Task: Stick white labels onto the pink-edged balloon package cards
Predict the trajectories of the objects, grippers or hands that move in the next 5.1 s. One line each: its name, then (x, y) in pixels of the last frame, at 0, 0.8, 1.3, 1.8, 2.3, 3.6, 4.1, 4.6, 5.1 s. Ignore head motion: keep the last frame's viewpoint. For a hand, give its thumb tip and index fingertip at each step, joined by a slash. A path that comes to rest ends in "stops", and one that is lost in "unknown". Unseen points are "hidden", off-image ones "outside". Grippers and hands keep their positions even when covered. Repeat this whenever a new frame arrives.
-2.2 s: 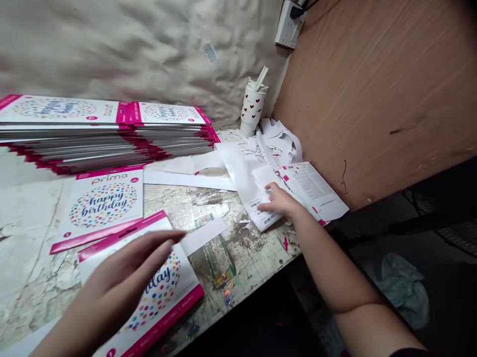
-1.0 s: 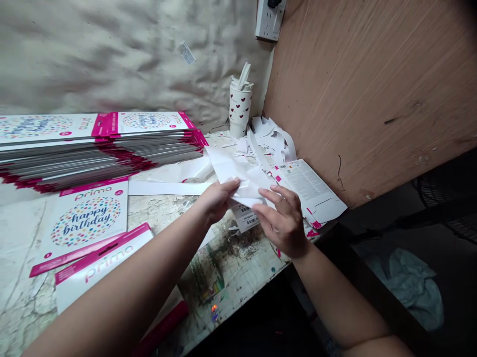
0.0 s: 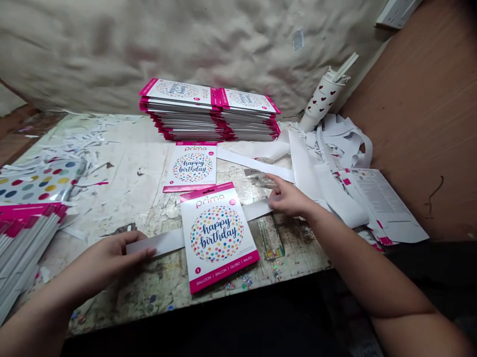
bundle of pink-edged balloon packages: (218, 235) (209, 241) (210, 241) (209, 239) (217, 232) (213, 228) (187, 181) hidden hidden
white paper strip: (168, 241) (202, 210) (207, 216) (206, 211) (208, 217) (203, 218) hidden hidden hidden
white paper strip: (253, 165) (253, 165) (253, 165) (253, 165) (253, 165) (253, 165) (253, 165) (253, 165) (233, 158)
left hand: (160, 249)/(148, 259) (211, 230)/(203, 233) (214, 227)/(208, 231) (206, 230)/(212, 235) (220, 255)/(214, 231) (183, 241)/(177, 215) (164, 250)/(164, 198) unknown
right hand: (273, 205)/(265, 175) (217, 255)/(199, 213) (230, 251)/(208, 218) (234, 249)/(209, 215) (228, 227)/(220, 203) (234, 231)/(236, 208) (201, 220)/(194, 219) (224, 184)/(220, 180) (241, 165)/(241, 165)

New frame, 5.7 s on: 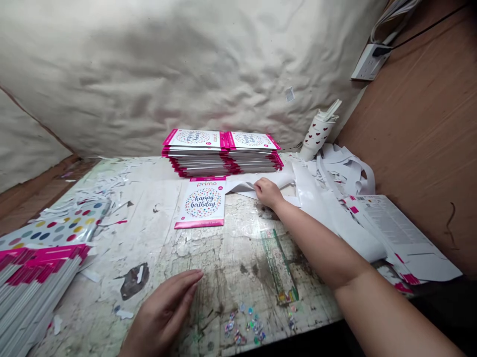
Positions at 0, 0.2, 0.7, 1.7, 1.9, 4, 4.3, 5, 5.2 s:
bundle of pink-edged balloon packages: hidden hidden hidden hidden hidden (184, 136) (184, 135) (163, 302) (221, 279)
white paper strip: (250, 185) (244, 189) (240, 192) (261, 244) (224, 272) (208, 278) stops
left hand: (195, 294)/(202, 277) (195, 296)/(202, 279) (198, 301)/(204, 284) (211, 293)/(220, 265) (206, 304)/(207, 279) unknown
right hand: (255, 189)/(251, 192) (255, 198)/(253, 200) (254, 202)/(253, 199) (224, 263)/(226, 265) (213, 229)/(200, 226) (196, 149)/(191, 139) (196, 145)/(191, 140) (195, 312)/(166, 317) (276, 272)/(262, 227)

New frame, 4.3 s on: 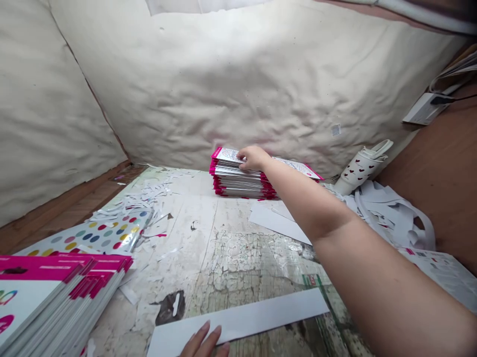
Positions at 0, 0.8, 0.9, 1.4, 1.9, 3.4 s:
bundle of pink-edged balloon packages: (234, 156) outside (295, 337) outside (349, 339) (280, 312)
right hand: (243, 166)/(238, 160) outside outside/(378, 297) outside/(406, 354) outside/(365, 340) (390, 282)/(397, 271)

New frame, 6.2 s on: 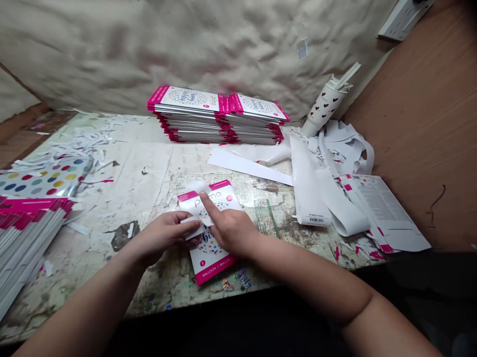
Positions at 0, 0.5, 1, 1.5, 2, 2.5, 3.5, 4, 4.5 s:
bundle of pink-edged balloon packages: (212, 231) (211, 230) (211, 230) (210, 227) (212, 225) (212, 225) (141, 193) hidden hidden
white paper strip: (198, 201) (207, 209) (206, 212) (199, 215) (196, 222) (196, 222) (134, 179) hidden hidden
white paper strip: (250, 168) (250, 168) (250, 168) (250, 168) (250, 168) (250, 168) (250, 168) (250, 168) (239, 163)
left hand: (207, 222)/(200, 230) (214, 225)/(206, 227) (214, 220)/(215, 222) (216, 246)/(211, 225) (222, 251)/(215, 228) (226, 261)/(224, 236) (132, 260)/(161, 202) unknown
right hand: (213, 228)/(202, 195) (233, 236)/(215, 203) (235, 239)/(215, 206) (233, 240)/(211, 209) (219, 211)/(226, 208) (214, 226)/(215, 208) (220, 222)/(200, 207) (216, 210)/(213, 208) (244, 168)/(243, 169)

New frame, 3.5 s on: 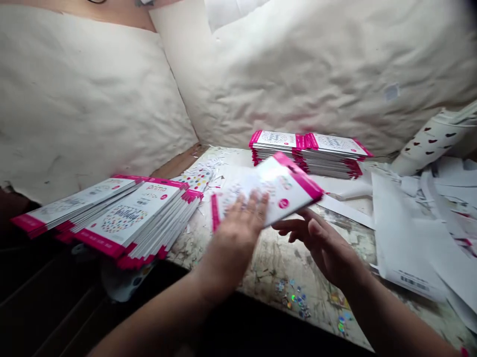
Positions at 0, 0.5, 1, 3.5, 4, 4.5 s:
bundle of pink-edged balloon packages: hidden hidden hidden (334, 133) (332, 135) (280, 229)
white paper strip: (347, 210) (347, 210) (310, 187) (279, 222) stops
right hand: (305, 224)/(286, 213) (287, 222)/(284, 221) (313, 194)/(311, 195) (322, 147)/(321, 136) (329, 136)/(324, 139) (323, 264)/(311, 270)

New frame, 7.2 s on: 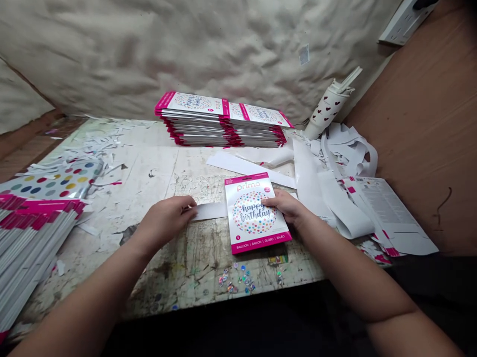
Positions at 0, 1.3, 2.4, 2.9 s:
white paper strip: (214, 210) (211, 220) (259, 201) (257, 200)
left hand: (196, 212)/(194, 214) (197, 224)/(198, 213) (257, 206)/(257, 197) (265, 209)/(259, 195)
right hand: (261, 205)/(258, 197) (262, 206)/(259, 198) (264, 204)/(267, 206) (268, 195)/(265, 204)

